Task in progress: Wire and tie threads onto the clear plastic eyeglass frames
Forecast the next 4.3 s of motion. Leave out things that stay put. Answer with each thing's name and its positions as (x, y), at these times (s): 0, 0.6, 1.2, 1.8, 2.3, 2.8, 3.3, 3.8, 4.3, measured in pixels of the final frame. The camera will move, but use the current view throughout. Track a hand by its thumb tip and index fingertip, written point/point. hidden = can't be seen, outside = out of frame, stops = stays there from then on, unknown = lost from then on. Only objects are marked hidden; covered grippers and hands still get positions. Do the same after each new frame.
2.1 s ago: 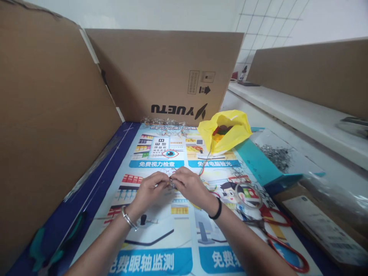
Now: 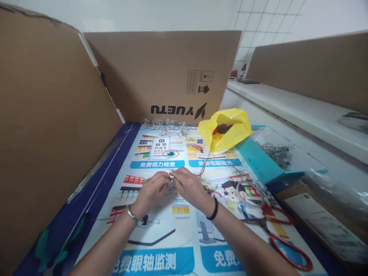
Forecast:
right hand: (174, 178)/(169, 175) (174, 180)/(170, 181) (176, 182)/(173, 186) (180, 183)/(177, 185) (181, 184)/(179, 188) (180, 186)/(179, 190) (179, 186)/(178, 191) (178, 185)/(174, 187) (176, 184)/(173, 186)

